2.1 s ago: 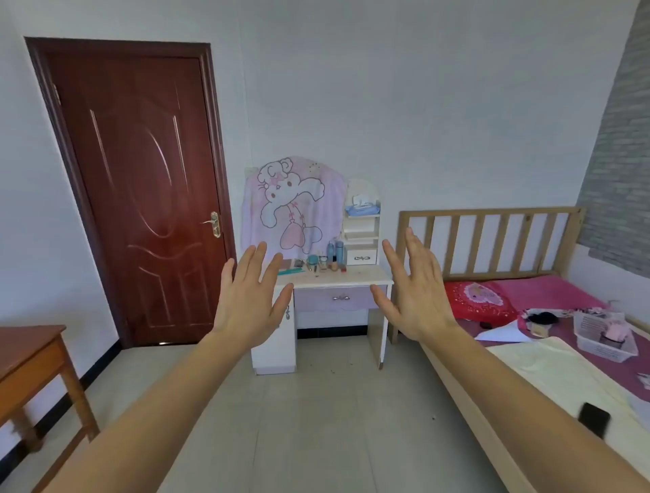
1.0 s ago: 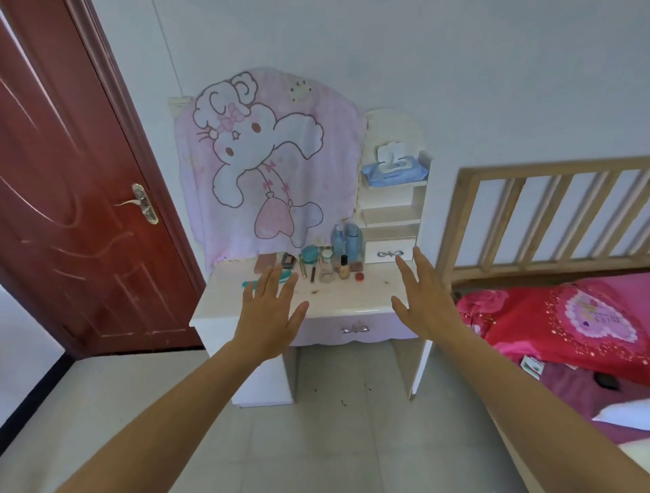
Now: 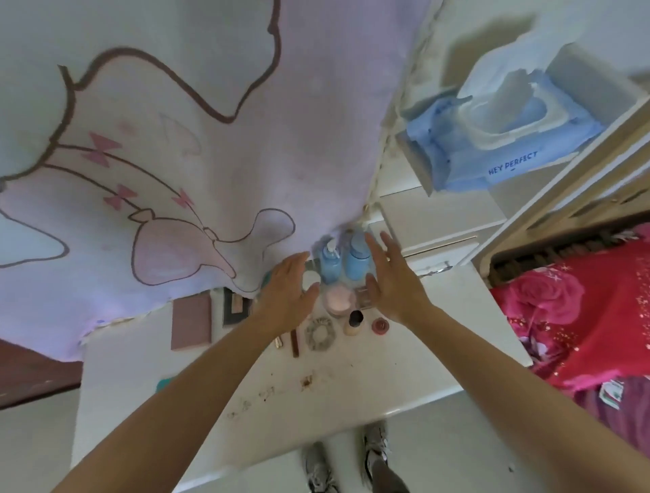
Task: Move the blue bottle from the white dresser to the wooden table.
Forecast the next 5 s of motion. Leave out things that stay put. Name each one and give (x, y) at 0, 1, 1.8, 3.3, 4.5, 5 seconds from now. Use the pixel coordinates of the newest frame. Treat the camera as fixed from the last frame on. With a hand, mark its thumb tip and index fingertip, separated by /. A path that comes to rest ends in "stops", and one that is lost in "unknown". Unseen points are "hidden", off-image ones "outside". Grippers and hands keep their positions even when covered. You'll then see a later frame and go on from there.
blue pump bottle: (330, 262) (306, 259) outside hidden hidden hidden
blue bottle with round cap: (356, 257) (358, 263) outside hidden hidden hidden
left hand: (316, 281)/(305, 251) (320, 267)/(303, 247) unknown
right hand: (370, 273)/(368, 231) (352, 273)/(357, 254) outside unknown

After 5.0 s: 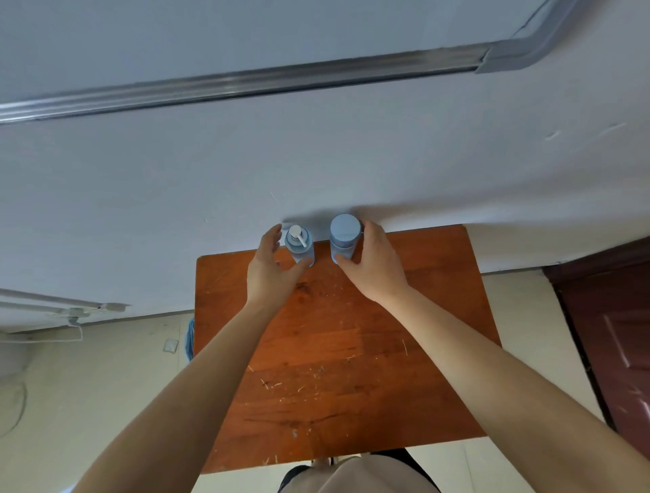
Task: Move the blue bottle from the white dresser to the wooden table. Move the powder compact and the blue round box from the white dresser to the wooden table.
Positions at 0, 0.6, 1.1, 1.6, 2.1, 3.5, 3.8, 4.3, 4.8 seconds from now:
left hand: (310, 256)/(281, 226) (351, 365)/(336, 322) outside unknown
right hand: (335, 255)/(356, 222) (420, 408)/(444, 370) unknown

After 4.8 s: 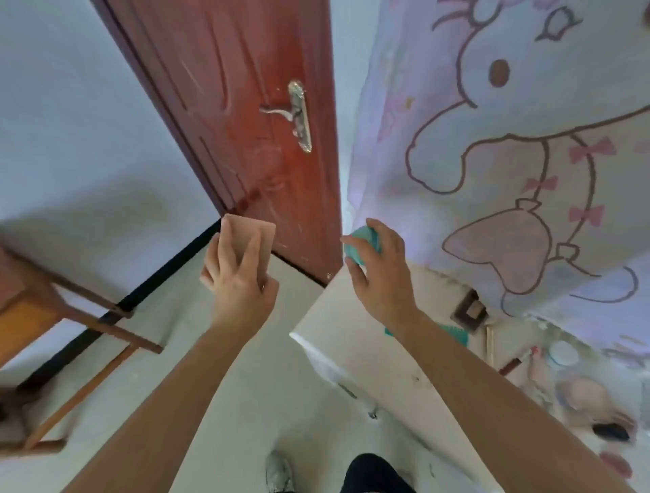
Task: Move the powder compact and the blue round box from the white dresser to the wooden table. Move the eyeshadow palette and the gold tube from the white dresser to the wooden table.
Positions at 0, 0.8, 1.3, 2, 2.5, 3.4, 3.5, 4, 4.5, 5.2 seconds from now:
pink rectangular powder compact: (247, 246) outside outside outside outside outside stops
teal round jar: (362, 245) outside outside outside outside stops
left hand: (265, 279)/(259, 235) outside outside outside outside outside outside outside (33, 311)/(78, 271) (387, 285)/(423, 249)
right hand: (352, 259)/(345, 241) outside outside outside outside outside outside outside (72, 412)/(137, 407) (441, 397)/(515, 411)

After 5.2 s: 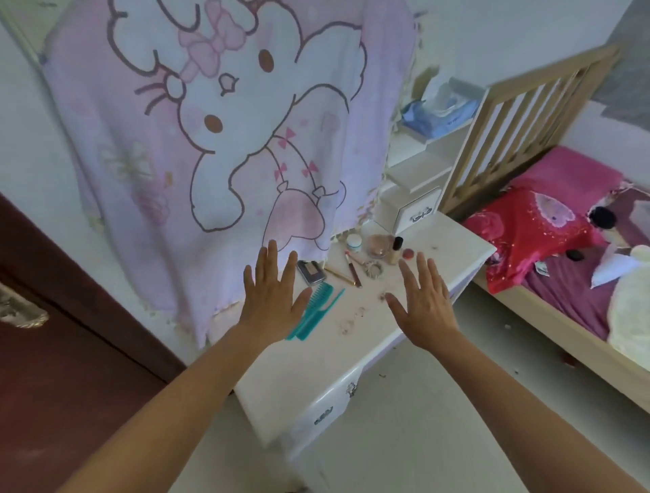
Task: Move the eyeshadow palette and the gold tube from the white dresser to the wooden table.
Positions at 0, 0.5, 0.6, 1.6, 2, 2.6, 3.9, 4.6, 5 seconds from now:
dark eyeshadow palette: (311, 271) (311, 271) (311, 271) (298, 288) (291, 282) (237, 374) hidden hidden hidden
gold tube: (338, 274) (338, 274) (338, 274) (330, 282) (330, 272) (269, 321) hidden hidden hidden
left hand: (310, 284)/(291, 249) (317, 266)/(303, 249) (316, 267)/(299, 254) (316, 291)/(300, 290) (303, 287)/(288, 280) (266, 370)/(237, 368) unknown
right hand: (389, 292)/(405, 255) (372, 257)/(374, 236) (365, 254)/(363, 234) (337, 286)/(342, 284) (336, 267)/(342, 273) (279, 307)/(277, 310) unknown

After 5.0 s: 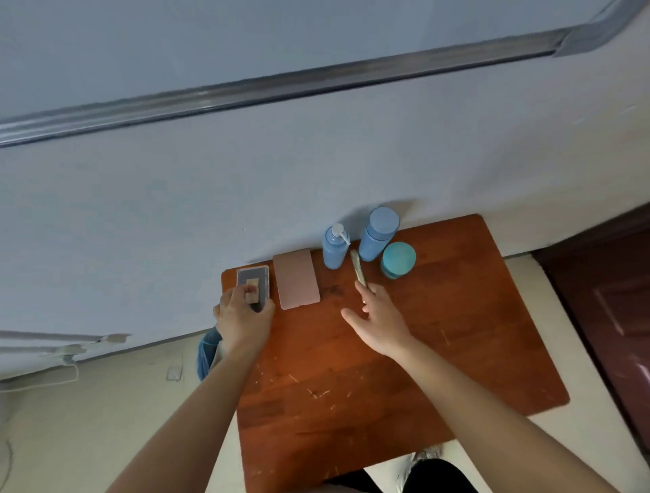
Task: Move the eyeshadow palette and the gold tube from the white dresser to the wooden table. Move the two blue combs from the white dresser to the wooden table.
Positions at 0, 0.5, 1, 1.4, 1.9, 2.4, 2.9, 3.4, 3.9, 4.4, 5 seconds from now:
left hand: (269, 299)/(253, 288) (289, 295)/(275, 274) outside unknown
right hand: (343, 308)/(355, 280) (365, 304)/(373, 282) outside unknown

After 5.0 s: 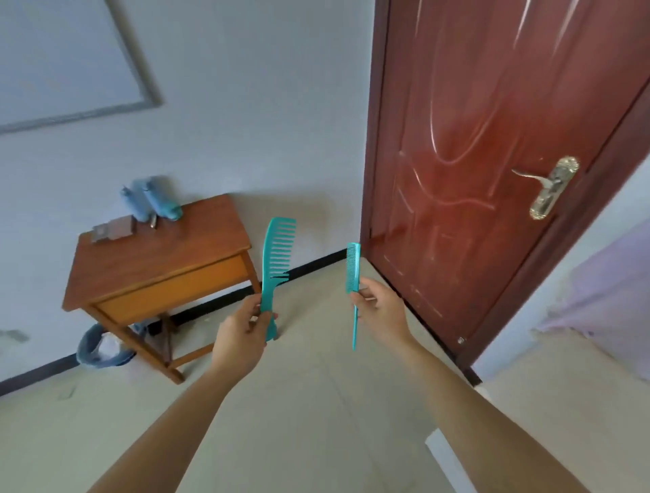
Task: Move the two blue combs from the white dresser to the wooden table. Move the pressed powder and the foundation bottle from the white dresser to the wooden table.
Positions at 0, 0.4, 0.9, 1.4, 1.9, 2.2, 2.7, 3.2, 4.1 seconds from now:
teal wide-tooth comb: (273, 271) (143, 257) (155, 218) (142, 242) (153, 263) (160, 259) (160, 259) hidden hidden
teal tail comb: (354, 290) (237, 274) (215, 219) (193, 213) (189, 243) (189, 242) (189, 242) hidden hidden
left hand: (266, 310)/(267, 297) (129, 289)/(130, 276) (130, 219)/(135, 217) (105, 226)/(108, 227) (117, 246)/(118, 238) (112, 236)/(116, 231) (169, 137)/(170, 123) (387, 164)/(409, 141) outside
right hand: (354, 294)/(350, 280) (217, 270)/(219, 256) (196, 206)/(199, 199) (169, 192)/(172, 191) (157, 224)/(161, 227) (162, 217)/(174, 220) (219, 151)/(233, 134) (416, 241)/(462, 231) outside

